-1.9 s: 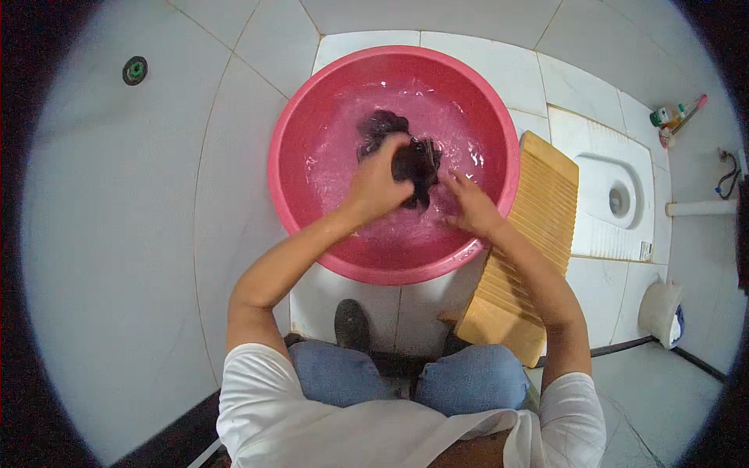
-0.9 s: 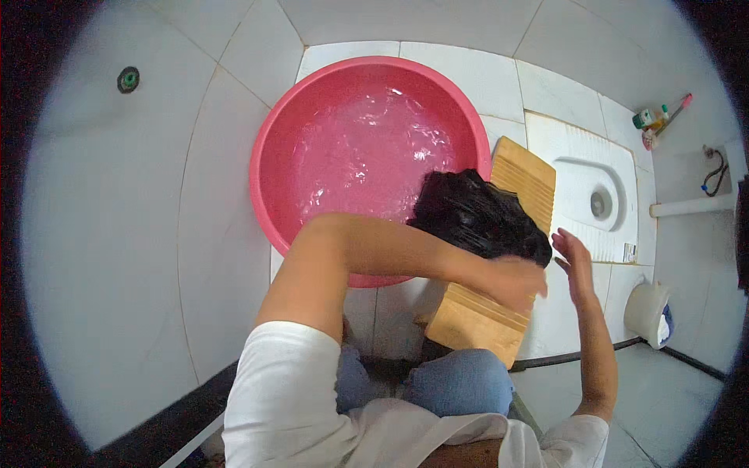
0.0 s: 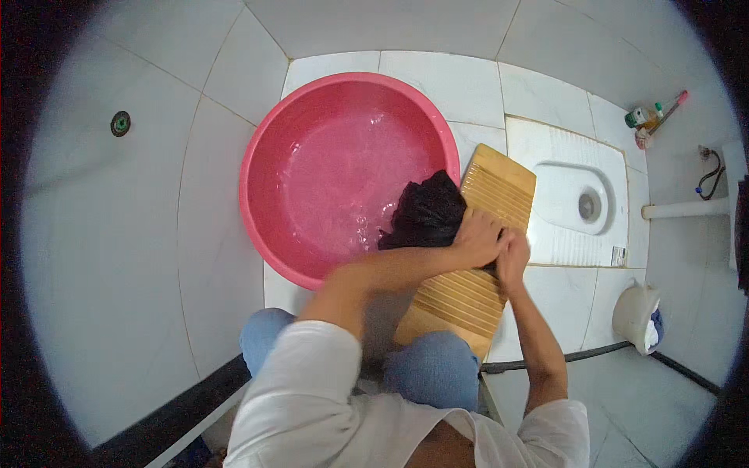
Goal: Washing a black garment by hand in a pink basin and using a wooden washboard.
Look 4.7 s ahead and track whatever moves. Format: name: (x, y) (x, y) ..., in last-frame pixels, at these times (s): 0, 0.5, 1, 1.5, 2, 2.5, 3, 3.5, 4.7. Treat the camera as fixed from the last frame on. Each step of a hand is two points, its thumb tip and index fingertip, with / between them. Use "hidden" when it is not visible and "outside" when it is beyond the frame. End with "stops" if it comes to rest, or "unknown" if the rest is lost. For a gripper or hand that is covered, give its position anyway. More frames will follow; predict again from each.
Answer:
black garment: (435, 218) (433, 220) (433, 224) (436, 214) (434, 235) (385, 167) (348, 174) (353, 170) (466, 237)
left hand: (501, 238)/(491, 228) (494, 247)/(480, 241) (489, 276)/(480, 260) (496, 264)/(487, 258) (435, 255)/(434, 265) (372, 206)/(381, 182) (349, 226)/(341, 180) (339, 221)/(338, 173) (416, 254)/(447, 237)
right hand: (503, 235)/(504, 237) (494, 253)/(495, 246) (485, 270)/(487, 266) (485, 254)/(483, 254) (447, 281)/(457, 252) (368, 246)/(379, 207) (363, 202)/(359, 162) (376, 202)/(371, 161) (520, 247)/(521, 247)

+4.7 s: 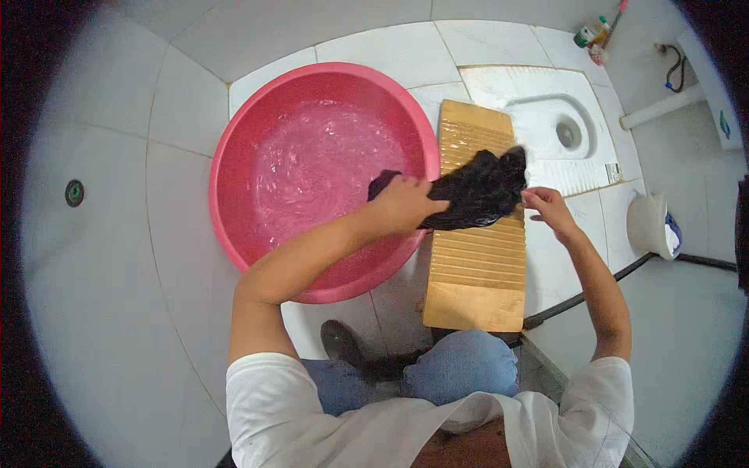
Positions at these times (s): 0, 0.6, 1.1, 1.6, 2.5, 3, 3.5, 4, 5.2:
black garment: (468, 193) (462, 231) (475, 223) (478, 232) (458, 215) (312, 168) (321, 187) (313, 188) (295, 203)
left hand: (423, 227)/(449, 200) (483, 254)/(470, 236) (486, 240)/(479, 222) (485, 263)/(475, 230) (484, 206)/(477, 200) (250, 127)/(272, 121) (308, 204)/(294, 176) (321, 218)/(308, 196) (305, 191)/(318, 190)
right hand: (524, 190)/(524, 191) (485, 247)/(492, 223) (487, 244)/(496, 228) (487, 273)/(494, 238) (478, 222)/(479, 208) (396, 192)/(401, 167) (372, 208)/(345, 168) (379, 214)/(354, 177) (338, 189)/(339, 174)

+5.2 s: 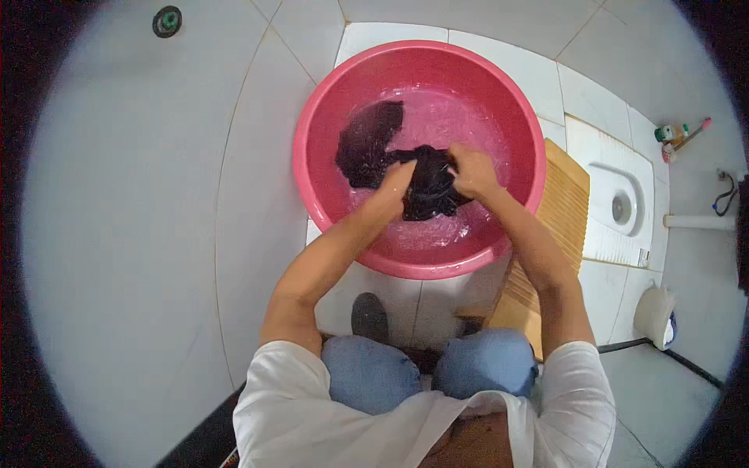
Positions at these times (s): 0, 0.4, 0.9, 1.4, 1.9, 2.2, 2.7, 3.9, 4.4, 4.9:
black garment: (400, 164) (438, 102) (414, 173) (413, 145) (402, 152) (409, 150) (405, 148) (418, 150) (413, 157) (424, 162)
left hand: (419, 157)/(429, 162) (353, 56)/(348, 39) (373, 171)/(371, 161) (394, 174)/(383, 149) (413, 189)/(410, 194) (389, 180)/(374, 180) (404, 165)/(405, 179) (432, 155)/(431, 154) (412, 185)/(406, 180) (388, 154)/(405, 130)
right hand: (449, 170)/(455, 157) (593, 109)/(592, 110) (475, 216)/(471, 185) (465, 191)/(471, 146) (439, 215)/(447, 173) (455, 207)/(459, 168) (461, 182)/(457, 166) (487, 216)/(487, 185) (441, 216)/(434, 171) (470, 202)/(452, 171)

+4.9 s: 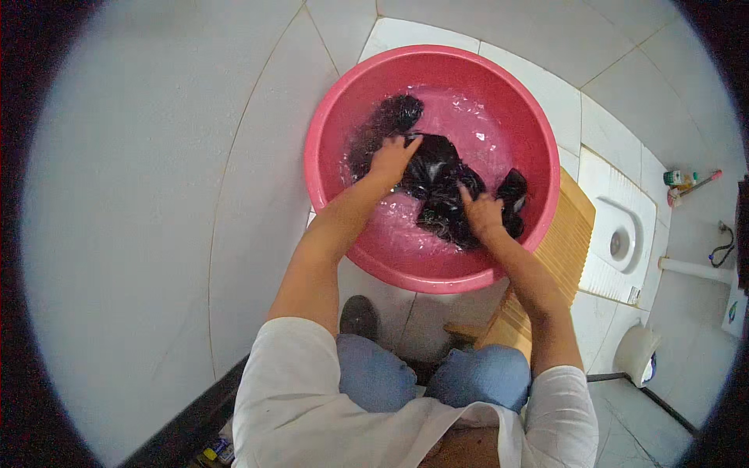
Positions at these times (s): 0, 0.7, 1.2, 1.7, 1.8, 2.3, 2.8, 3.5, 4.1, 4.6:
black garment: (433, 173) (477, 134) (429, 172) (429, 165) (430, 167) (419, 177) (436, 158) (423, 179) (427, 170) (435, 199)
left hand: (398, 161)/(419, 139) (398, 104)/(401, 92) (387, 183)/(383, 169) (411, 181)/(403, 184) (409, 180)/(404, 185) (418, 151)/(439, 160) (425, 135)/(415, 127) (405, 184)/(402, 189) (399, 159)/(405, 173) (431, 171)/(443, 172)
right hand: (473, 219)/(460, 186) (549, 136)/(544, 94) (464, 218)/(459, 181) (456, 219)/(444, 185) (471, 208)/(459, 185) (406, 233)/(399, 203) (476, 200)/(483, 167) (449, 230)/(437, 187) (439, 200)/(433, 172) (444, 189)/(453, 163)

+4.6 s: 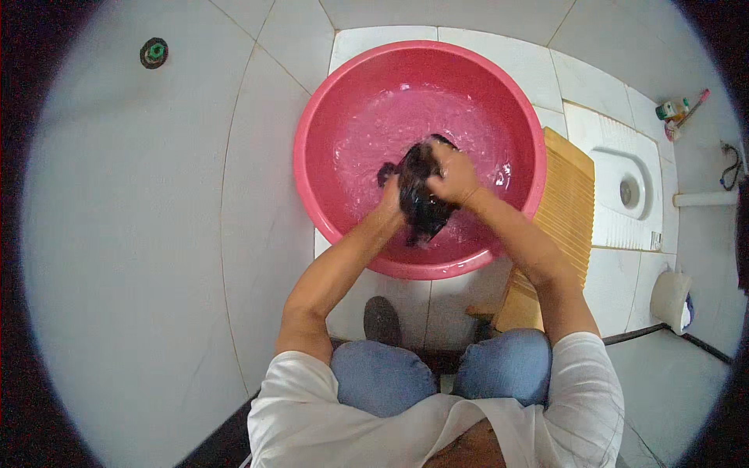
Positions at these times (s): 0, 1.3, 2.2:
black garment: (421, 190) (414, 162) (432, 202)
left hand: (413, 164)/(425, 161) (375, 176)/(372, 179) (392, 160)/(413, 163)
right hand: (425, 178)/(428, 150) (425, 188)/(420, 173) (394, 213)/(396, 187)

